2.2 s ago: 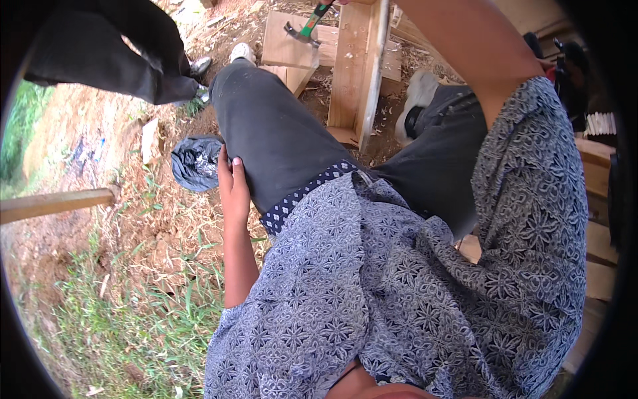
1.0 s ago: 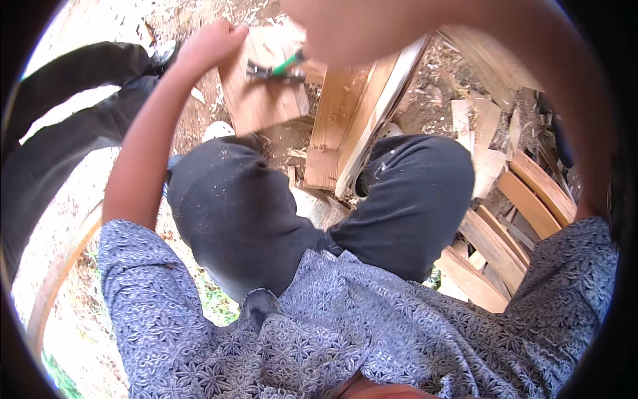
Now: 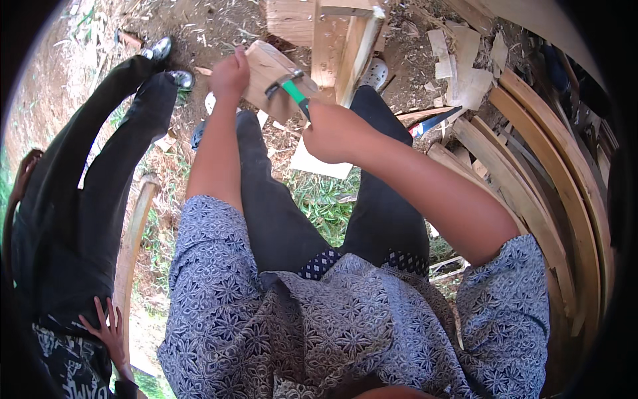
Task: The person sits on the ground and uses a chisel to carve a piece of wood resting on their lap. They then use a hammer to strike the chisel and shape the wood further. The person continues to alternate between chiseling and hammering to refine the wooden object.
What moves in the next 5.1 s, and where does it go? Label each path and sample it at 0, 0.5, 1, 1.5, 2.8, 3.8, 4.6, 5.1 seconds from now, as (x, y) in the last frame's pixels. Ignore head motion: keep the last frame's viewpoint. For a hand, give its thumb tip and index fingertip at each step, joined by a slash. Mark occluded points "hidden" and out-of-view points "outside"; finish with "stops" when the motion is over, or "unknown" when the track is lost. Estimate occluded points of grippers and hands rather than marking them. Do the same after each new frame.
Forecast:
green and black claw hammer: (300, 99) (297, 91) (298, 89) (286, 97) (293, 102) (290, 92) (297, 98) (284, 96)
small angled piece of joined wooden boards: (275, 80) (282, 77) (283, 76) (293, 76) (295, 74) (300, 66) (303, 68) (286, 71)
left hand: (242, 48)/(240, 64) (248, 60)/(247, 74) (247, 58)/(247, 70) (252, 57)/(254, 69) (253, 55)/(261, 71) (259, 72)/(275, 79) (259, 64)/(268, 87) (255, 77)/(245, 93)
right hand: (316, 131)/(319, 118) (317, 121)/(317, 109) (315, 115)/(322, 107) (288, 97)/(303, 98) (316, 127)/(325, 122) (304, 101)/(319, 102) (303, 116)/(325, 113) (308, 107)/(320, 107)

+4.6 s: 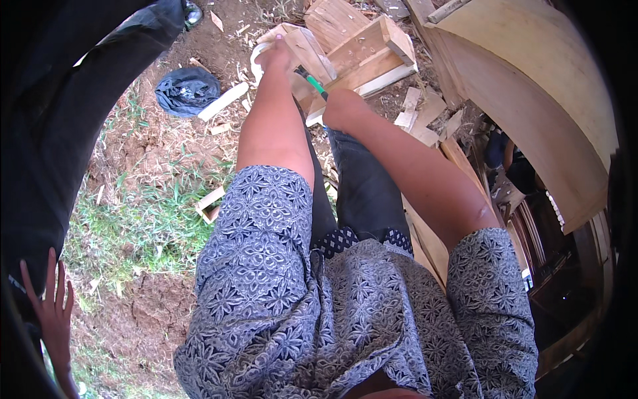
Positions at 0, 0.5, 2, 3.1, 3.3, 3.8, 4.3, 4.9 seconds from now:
green and black claw hammer: (319, 88) (309, 80) (314, 80) (320, 101) (334, 105) (348, 46) (319, 73) (284, 103)
small angled piece of joined wooden boards: (304, 60) (294, 56) (293, 59) (270, 56) (274, 57) (271, 68) (291, 57) (290, 56)
left hand: (277, 36)/(263, 60) (270, 46)/(245, 54) (268, 32)/(262, 43) (243, 26)/(234, 36) (252, 31)/(237, 35) (284, 23)/(267, 32) (284, 24)/(271, 38) (284, 84)/(287, 87)
right hand: (320, 106)/(333, 112) (327, 100)/(333, 105) (316, 102)/(318, 113) (299, 143)/(294, 141) (311, 149)/(309, 148) (335, 32)/(324, 39) (342, 61)/(332, 84) (299, 130)/(291, 115)

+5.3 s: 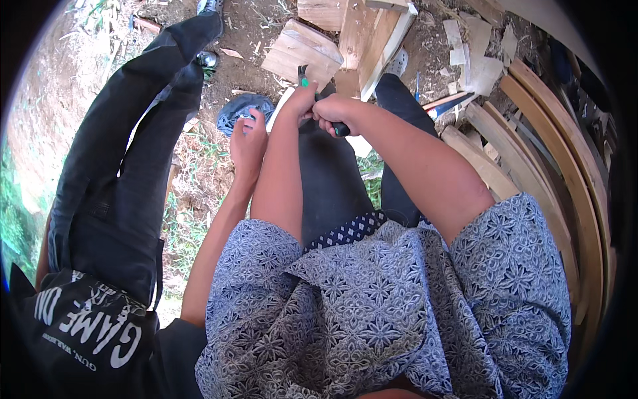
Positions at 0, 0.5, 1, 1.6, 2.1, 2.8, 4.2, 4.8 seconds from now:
green and black claw hammer: (313, 94) (309, 101) (322, 91) (317, 80) (318, 89) (321, 91) (332, 86) (314, 40)
small angled piece of joined wooden boards: (302, 56) (316, 63) (319, 54) (311, 49) (311, 54) (313, 56) (312, 52) (301, 52)
left hand: (312, 83)/(313, 95) (321, 31)/(309, 28) (320, 23)/(304, 32) (284, 15)/(273, 17) (276, 33)/(276, 47) (282, 31)/(280, 47) (280, 43)/(257, 41) (297, 69)/(300, 62)
right hand: (312, 114)/(317, 118) (304, 123)/(308, 129) (317, 113)/(320, 124) (309, 99)/(306, 106) (322, 115)/(321, 114) (329, 111)/(333, 117) (337, 101)/(344, 99) (329, 42)/(339, 47)

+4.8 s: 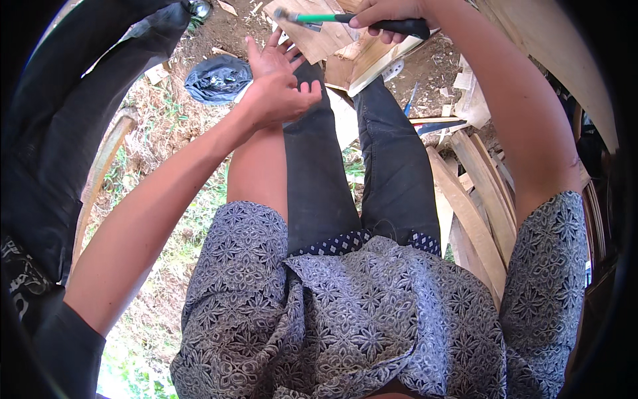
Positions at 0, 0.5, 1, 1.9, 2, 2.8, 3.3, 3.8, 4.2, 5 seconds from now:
green and black claw hammer: (339, 18) hidden hidden (333, 21) (349, 19) (339, 80) (330, 82) (343, 28) (416, 31) (332, 12)
small angled piece of joined wooden boards: (311, 30) (315, 32) (328, 49) (301, 30) (300, 32) (298, 29) (303, 25) (303, 31) (310, 34) (312, 38)
left hand: (301, 47)/(306, 41) (346, 65)/(340, 63) (336, 77)/(339, 63) (316, 73)/(314, 52) (308, 80)/(304, 60) (305, 61)/(294, 47) (305, 58)/(294, 44) (312, 58)/(301, 45) (310, 59)/(300, 46) (306, 60)/(297, 46)
right hand: (356, 26)/(365, 35) (302, 0)/(305, 6) (257, 9)/(257, 11) (330, 52)/(333, 52) (344, 45)/(342, 59) (327, 92)/(325, 93) (321, 100)/(319, 99) (350, 51)/(348, 42) (346, 1)/outside (347, 25)/(349, 19)

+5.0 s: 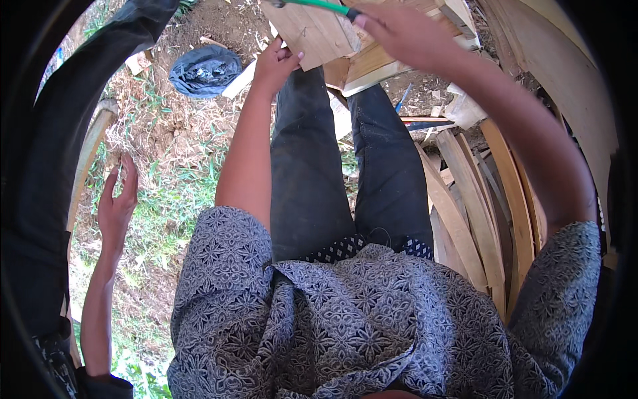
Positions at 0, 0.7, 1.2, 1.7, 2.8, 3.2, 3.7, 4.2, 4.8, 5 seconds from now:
green and black claw hammer: (344, 11) (331, 96) (354, 75) (348, 75) (397, 30) (352, 61) (367, 60) (377, 53) (337, 23) (316, 21)
left hand: (304, 53)/(295, 37) (315, 65)/(306, 49) (306, 66)/(303, 53) (307, 64)/(305, 55) (326, 57)/(313, 43) (324, 60)/(312, 47) (323, 59)/(312, 47) (324, 58)/(313, 46) (327, 58)/(317, 44) (328, 59)/(318, 44)
right hand: (359, 27)/(360, 20) (346, 112)/(337, 92) (368, 92)/(361, 71) (365, 88)/(356, 69) (394, 50)/(383, 49) (359, 74)/(351, 82) (362, 75)/(351, 84) (354, 76)/(348, 85) (376, 53)/(347, 18) (370, 47)/(327, 21)

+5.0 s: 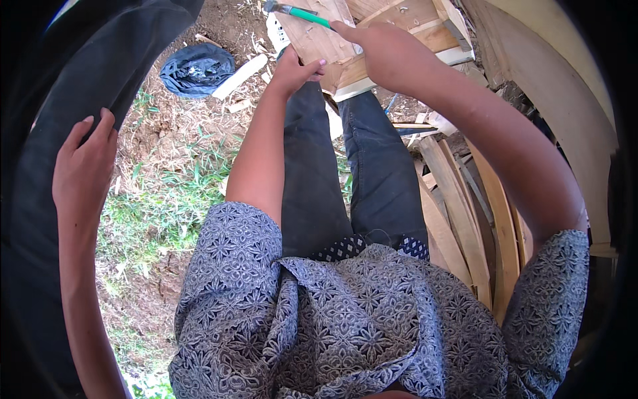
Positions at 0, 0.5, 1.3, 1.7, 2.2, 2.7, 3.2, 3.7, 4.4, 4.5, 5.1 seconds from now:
green and black claw hammer: (325, 23) (333, 38) (330, 66) (311, 73) (310, 80) (298, 61) (332, 73) (343, 55) (350, 65) (349, 64) (371, 59)
small angled piece of joined wooden boards: (318, 34) (323, 29) (321, 28) (342, 42) (340, 43) (333, 41) (325, 31) (328, 37) (322, 32) (322, 31) (338, 33)
left hand: (325, 62)/(315, 47) (329, 61)/(319, 47) (296, 31)/(275, 26) outside (367, 6)/(353, 0) (345, 7)/(329, 5) (320, 3)/outside outside outside outside outside
right hand: (375, 52)/(335, 24) (384, 54)/(343, 32) (335, 93)/(328, 84) (305, 89)/(297, 97) (291, 89)/(286, 100) (271, 81)/(259, 97) (329, 83)/(329, 90) (371, 72)/(382, 69) (372, 89)/(372, 81) (372, 88)/(371, 79) (367, 76)/(364, 62)

